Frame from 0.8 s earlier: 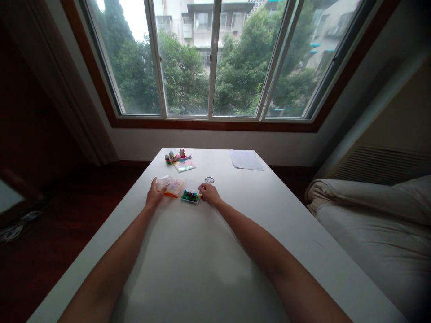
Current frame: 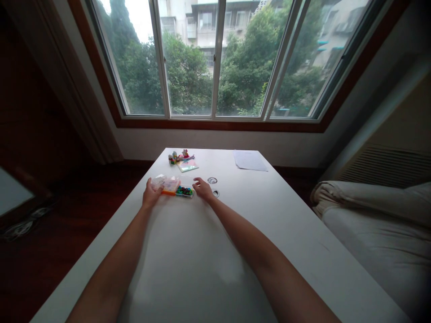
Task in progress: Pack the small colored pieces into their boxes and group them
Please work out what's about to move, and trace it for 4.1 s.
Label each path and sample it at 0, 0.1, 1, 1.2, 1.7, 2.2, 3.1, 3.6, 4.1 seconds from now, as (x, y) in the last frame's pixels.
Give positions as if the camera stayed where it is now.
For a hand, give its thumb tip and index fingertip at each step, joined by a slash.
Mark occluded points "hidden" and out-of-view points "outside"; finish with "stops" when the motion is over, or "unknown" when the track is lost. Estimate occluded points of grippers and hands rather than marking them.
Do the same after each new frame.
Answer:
right hand: (194, 186)/(193, 181) (193, 185)/(193, 179) (187, 199)/(184, 188) (185, 201)/(183, 188) (189, 199)/(186, 191) (188, 201)/(184, 191) (185, 200)/(182, 191) (206, 208)/(202, 203) (221, 224)/(220, 206)

